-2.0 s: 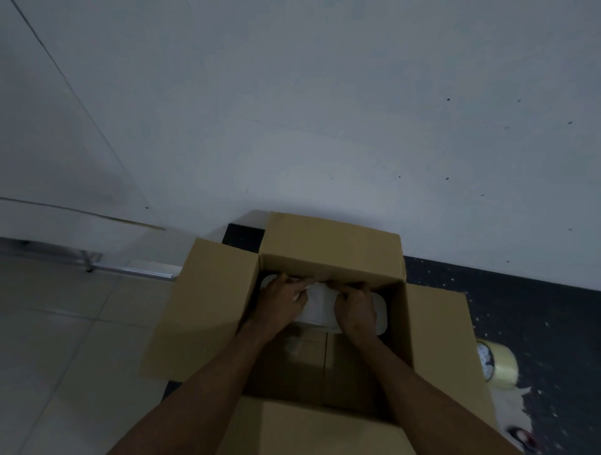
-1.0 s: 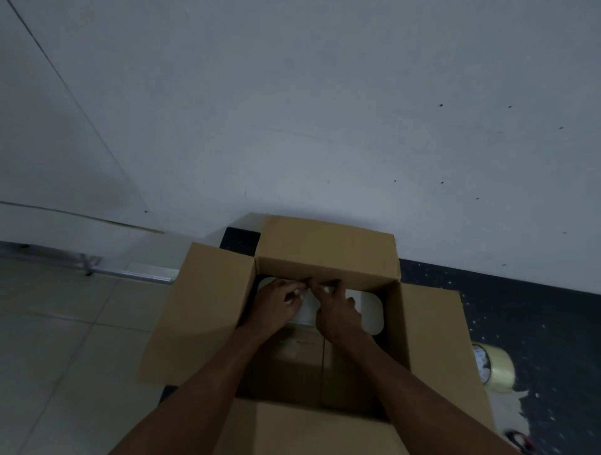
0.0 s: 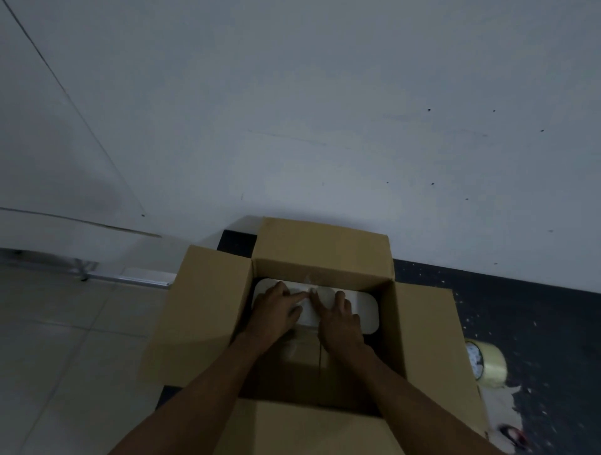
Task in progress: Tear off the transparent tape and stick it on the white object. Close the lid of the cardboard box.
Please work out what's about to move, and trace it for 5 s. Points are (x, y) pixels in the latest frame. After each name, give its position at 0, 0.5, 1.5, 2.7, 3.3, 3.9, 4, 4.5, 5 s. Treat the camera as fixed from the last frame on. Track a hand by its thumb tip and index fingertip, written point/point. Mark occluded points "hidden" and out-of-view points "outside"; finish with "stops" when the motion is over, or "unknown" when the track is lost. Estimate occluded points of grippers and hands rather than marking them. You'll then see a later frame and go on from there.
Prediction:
brown cardboard box: (316, 340) (316, 340) (316, 340) (316, 340) (316, 340) (323, 339) (324, 339) (331, 343) (320, 335)
left hand: (301, 306)/(305, 288) (304, 326)/(298, 296) (268, 329)/(280, 308) (288, 344)/(294, 331) (299, 340)/(304, 336) (232, 278)/(223, 253) (228, 274)/(224, 254) (292, 256)/(302, 240) (295, 281)/(258, 221)
right hand: (321, 317)/(315, 285) (337, 336)/(327, 300) (351, 348)/(339, 321) (318, 364)/(310, 354) (335, 336)/(319, 321) (422, 313)/(420, 285) (433, 304)/(436, 277) (381, 279)/(382, 247) (355, 356)/(353, 318)

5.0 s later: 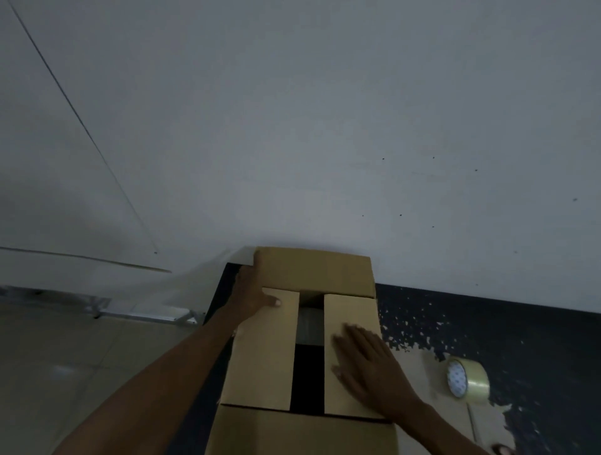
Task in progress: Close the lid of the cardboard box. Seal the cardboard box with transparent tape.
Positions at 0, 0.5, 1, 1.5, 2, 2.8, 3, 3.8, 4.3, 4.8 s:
brown cardboard box: (309, 352) (308, 356) (307, 367) (307, 371) (306, 350) (331, 323) stops
roll of transparent tape: (467, 380) (467, 380) (467, 380) (467, 380) (467, 380) (467, 380) (467, 380) (475, 377) (483, 326) (473, 313)
left hand: (286, 304)/(253, 252) (270, 300)/(248, 262) (273, 346)/(270, 339) (286, 328)/(276, 329) (279, 357)/(283, 328) (306, 322)/(303, 312) (344, 321)/(353, 306) (449, 396)/(452, 392) (465, 339)/(482, 331) (453, 312)/(451, 311)
right hand: (338, 368)/(337, 334) (344, 379)/(345, 350) outside/(329, 409) outside/(322, 413) (345, 352)/(337, 326) (368, 322)/(360, 300) (393, 320)/(386, 298) (474, 360)/(471, 366) (492, 324)/(475, 321) (482, 313)/(466, 307)

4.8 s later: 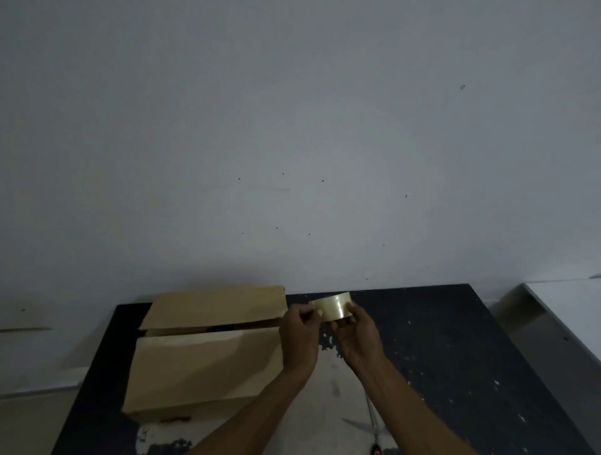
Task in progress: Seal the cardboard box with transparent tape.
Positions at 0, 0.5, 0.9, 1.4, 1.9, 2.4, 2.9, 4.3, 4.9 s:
roll of transparent tape: (332, 308) (316, 304) (297, 314) (262, 319) (236, 338) (238, 333) (219, 325) (149, 334) (149, 334)
left hand: (318, 311)/(316, 309) (293, 299)/(294, 302) (276, 299)/(276, 306) (228, 301)/(227, 308) (180, 305)/(179, 314) (179, 326)/(174, 335) (159, 326)/(151, 333) (128, 347)/(129, 350) (152, 348)/(159, 355)
right hand: (345, 305)/(335, 303) (330, 304)/(332, 290) (301, 314)/(312, 311) (252, 322)/(264, 306) (218, 325)/(236, 322) (223, 319)/(232, 322) (197, 310)/(206, 316) (138, 318)/(147, 325) (136, 320)/(148, 326)

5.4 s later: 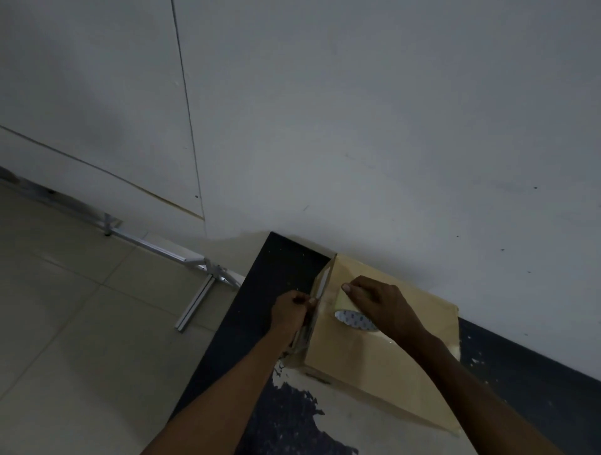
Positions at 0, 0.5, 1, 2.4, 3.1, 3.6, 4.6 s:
roll of transparent tape: (357, 311) (358, 310) (364, 314) (476, 361) (511, 383) (499, 378) (478, 378)
left hand: (311, 300)/(311, 302) (336, 292)/(329, 281) (333, 325)/(324, 289) (371, 381)/(377, 289) (376, 380)/(378, 292) (377, 378)/(381, 292) (435, 383)/(409, 340)
right hand: (346, 285)/(350, 296) (350, 282)/(363, 300) (356, 284)/(365, 299) (470, 345)/(471, 347) (500, 355)/(495, 365) (491, 354)/(498, 372) (474, 359)/(473, 371)

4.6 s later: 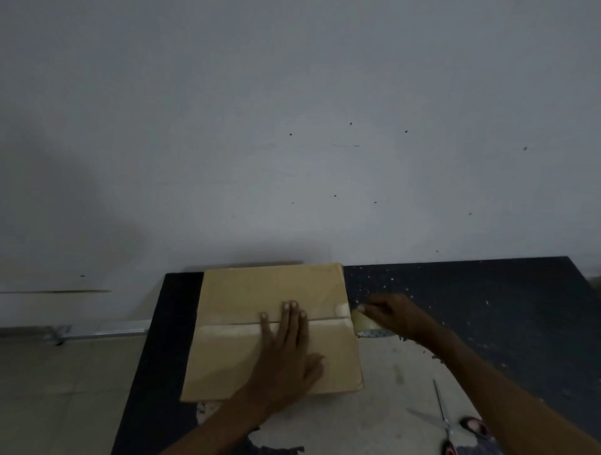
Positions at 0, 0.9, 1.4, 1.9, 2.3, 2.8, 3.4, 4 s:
roll of transparent tape: (373, 323) (381, 322) (376, 339) (370, 339) (366, 339) (365, 342) (364, 343) (379, 342)
scissors with red and black handles: (447, 425) (447, 425) (447, 425) (447, 425) (447, 425) (446, 424) (425, 392) (423, 390)
left hand: (323, 352)/(299, 319) (374, 359)/(343, 299) (363, 371)/(339, 312) (354, 308)/(354, 307) (367, 327)/(363, 320) (376, 334)/(380, 328) (387, 330)/(389, 323) (391, 326)/(395, 323)
right hand: (363, 307)/(368, 318) (373, 295)/(377, 313) (370, 320)/(377, 338) (376, 308)/(368, 327) (401, 314)/(394, 317) (429, 433)/(447, 404) (430, 406)/(432, 392) (424, 422)/(430, 410)

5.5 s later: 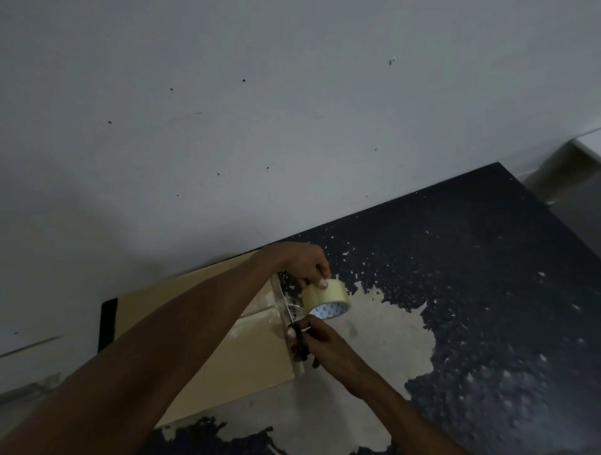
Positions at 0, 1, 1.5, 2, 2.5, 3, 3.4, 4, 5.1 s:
roll of transparent tape: (326, 299) (350, 294) (353, 313) (346, 330) (330, 326) (330, 326) (329, 332) (357, 305) (383, 301)
scissors with red and black handles: (295, 327) (335, 331) (348, 343) (351, 360) (344, 364) (344, 364) (344, 364) (351, 326) (345, 341)
left hand: (325, 282)/(327, 278) (348, 284)/(351, 280) (357, 310)/(352, 303) (344, 340)/(338, 326) (259, 287)/(271, 279) (267, 321)/(257, 296) (270, 323)/(269, 294) (367, 337)/(337, 307) (343, 342)/(348, 341)
right hand: (288, 330)/(292, 338) (337, 345)/(335, 328) (354, 364)/(355, 345) (350, 370)/(353, 351) (287, 316)/(292, 285) (271, 319)/(273, 299) (343, 329)/(315, 301) (377, 309)/(357, 279) (408, 315)/(398, 293)

